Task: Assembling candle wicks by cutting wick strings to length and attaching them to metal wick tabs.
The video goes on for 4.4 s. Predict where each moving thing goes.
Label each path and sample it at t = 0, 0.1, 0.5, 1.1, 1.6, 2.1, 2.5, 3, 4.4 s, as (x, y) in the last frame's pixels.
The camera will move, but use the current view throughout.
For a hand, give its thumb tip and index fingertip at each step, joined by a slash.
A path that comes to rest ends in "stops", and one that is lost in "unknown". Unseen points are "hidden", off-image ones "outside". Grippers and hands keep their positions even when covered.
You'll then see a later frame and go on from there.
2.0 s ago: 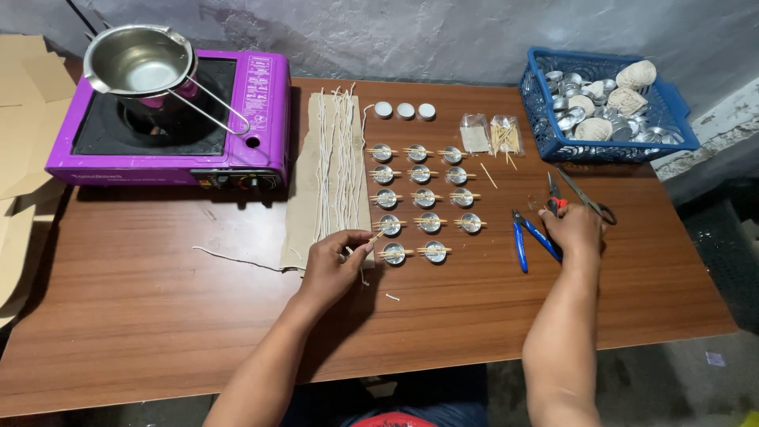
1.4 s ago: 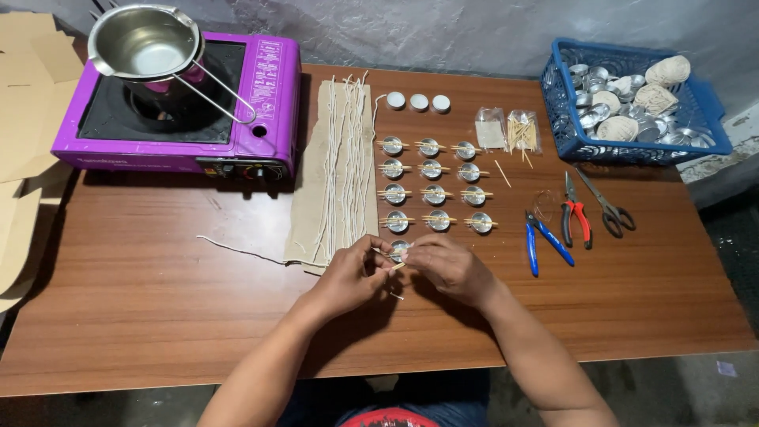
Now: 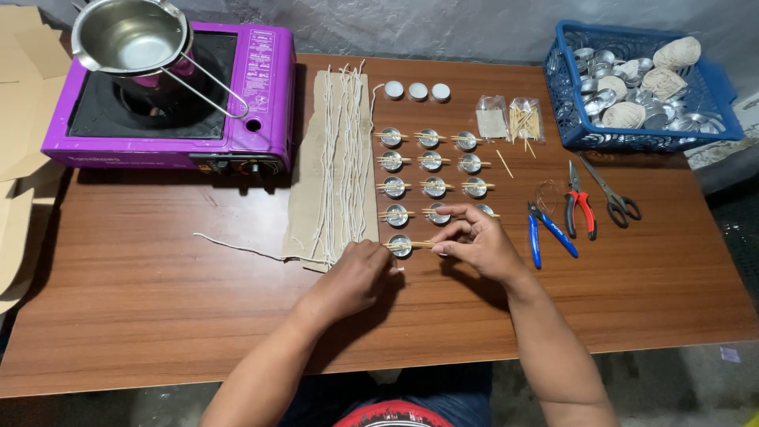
bound toothpick wick holder: (421, 244) (421, 245) (411, 252) (409, 256) (411, 262) (412, 267) (408, 267) (408, 276) (411, 266)
short wick piece: (400, 269) (393, 266) (361, 254) (365, 256) (377, 259) (389, 263) (398, 265) hidden (407, 267)
left hand: (392, 274)/(387, 267) (392, 262)/(388, 261) (390, 248)/(393, 244) (388, 251)/(395, 252) (389, 256)/(401, 262) (391, 268)/(403, 270) (402, 267)/(395, 244) (405, 278)/(386, 255) (407, 271)/(410, 268)
right hand: (434, 251)/(435, 208) (433, 254)/(434, 209) (421, 263)/(418, 222) (421, 267)/(416, 227) (421, 273)/(413, 232) (419, 277)/(410, 235) (420, 278)/(412, 234) (420, 285)/(411, 241) (421, 276)/(412, 233)

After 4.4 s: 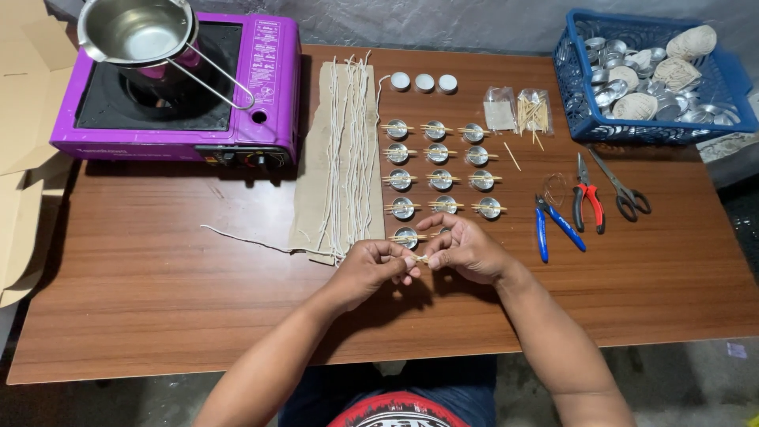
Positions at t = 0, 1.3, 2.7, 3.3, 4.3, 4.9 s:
bound toothpick wick holder: (417, 259) (410, 266) (412, 249) (414, 245) (385, 202) (378, 200)
short wick piece: (414, 260) (416, 268) (409, 252) (411, 247) (382, 205) (376, 203)
left hand: (413, 264)/(416, 261) (411, 272)/(417, 267) (400, 249)/(399, 251) (393, 247)/(406, 243) (367, 216)/(368, 202) (363, 213)/(362, 197)
right hand: (428, 268)/(419, 226) (424, 276)/(415, 232) (424, 257)/(429, 205) (426, 250)/(434, 200) (620, 126)/(634, 103) (579, 96)/(579, 70)

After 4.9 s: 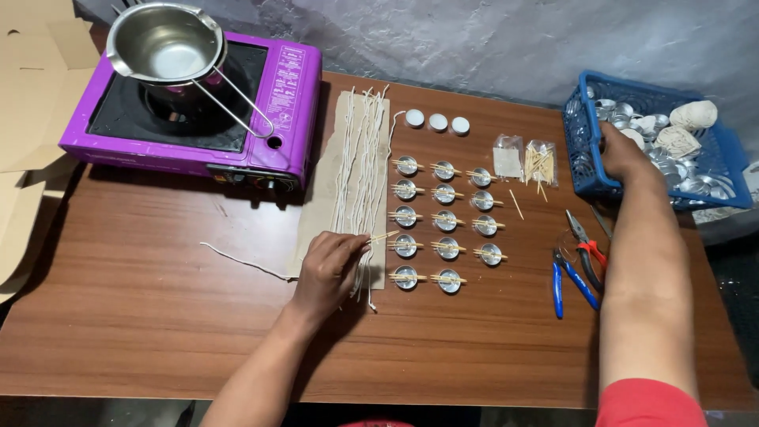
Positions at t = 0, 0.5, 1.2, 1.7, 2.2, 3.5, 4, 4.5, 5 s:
black scissors: (604, 225) (604, 225) (604, 225) (604, 225) (604, 225) (604, 225) (604, 225) (604, 225) (622, 250)
bound toothpick wick holder: (381, 237) (381, 235) (385, 243) (390, 249) (405, 268) (490, 285) stops
short wick piece: (378, 240) (379, 237) (384, 245) (388, 250) (403, 269) (487, 286) stops
aluminium tealight cup: hidden hidden (526, 257) (489, 282) stops
left hand: (365, 250)/(366, 235) (362, 251)/(364, 233) (367, 250)/(370, 244) (371, 256)/(373, 249) (387, 274)/(390, 268) (393, 283)/(396, 266) (330, 260)/(338, 256) (325, 298)/(325, 294) (323, 295)/(329, 293)
right hand: (585, 154)/(587, 128) (609, 162)/(603, 127) (524, 271)/(542, 234) (483, 296)/(513, 256) (480, 293)/(504, 261) (508, 288)/(520, 257) (531, 285)/(549, 261) (595, 284)/(612, 269) (642, 266)/(656, 243)

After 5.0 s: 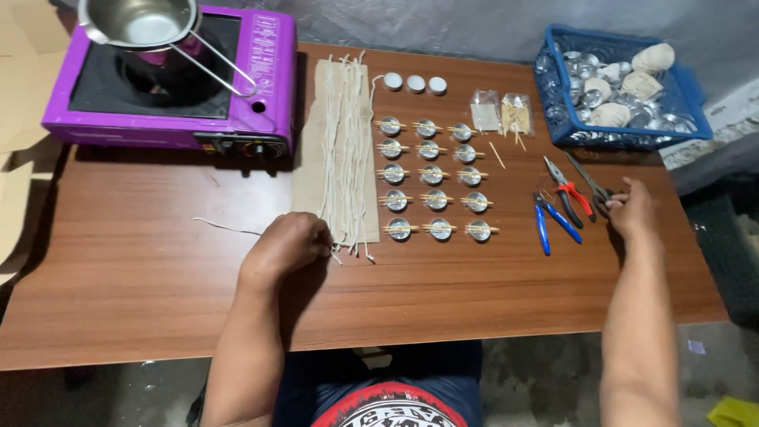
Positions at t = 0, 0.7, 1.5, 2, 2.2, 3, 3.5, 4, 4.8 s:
black scissors: (596, 191) (606, 195) (430, 286) (394, 309) (383, 313) (380, 302) (383, 299) (385, 302) (588, 187)
long white wick string: (249, 231) (244, 234) (278, 251) (276, 267) (283, 277) (288, 285) (294, 286) (294, 283) (258, 224)
left hand: (320, 251)/(326, 249) (315, 246)/(322, 245) (343, 270)/(338, 268) (348, 269)/(345, 263) (356, 273)/(353, 268) (364, 273)/(359, 273) (371, 277)/(367, 273) (370, 275)/(365, 275) (328, 230)/(334, 226)
right hand: (615, 202)/(626, 180) (610, 221)/(639, 201) (434, 317)/(436, 272) (399, 331)/(404, 297) (387, 332)/(392, 299) (380, 322)/(395, 305) (387, 317)/(403, 307) (385, 320)/(408, 314) (581, 211)/(618, 183)

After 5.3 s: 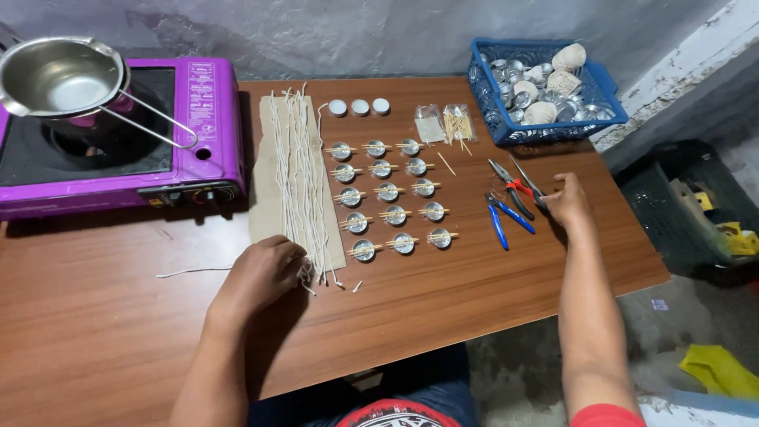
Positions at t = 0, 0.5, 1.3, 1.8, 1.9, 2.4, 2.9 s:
wooden toothpick: hidden hidden (459, 143) (419, 178) (396, 207) (363, 253) (360, 254)
left hand: (299, 265)/(302, 257) (288, 246)/(288, 235) (284, 246)/(283, 230) (306, 234)/(305, 227) (331, 234)/(328, 228) (360, 247)/(357, 241) (359, 246)/(351, 234)
right hand: (544, 200)/(557, 180) (477, 152)/(485, 138) (462, 150)/(478, 127) (426, 188)/(447, 159) (400, 209)/(417, 178) (367, 259)/(379, 214) (367, 261)/(377, 212)

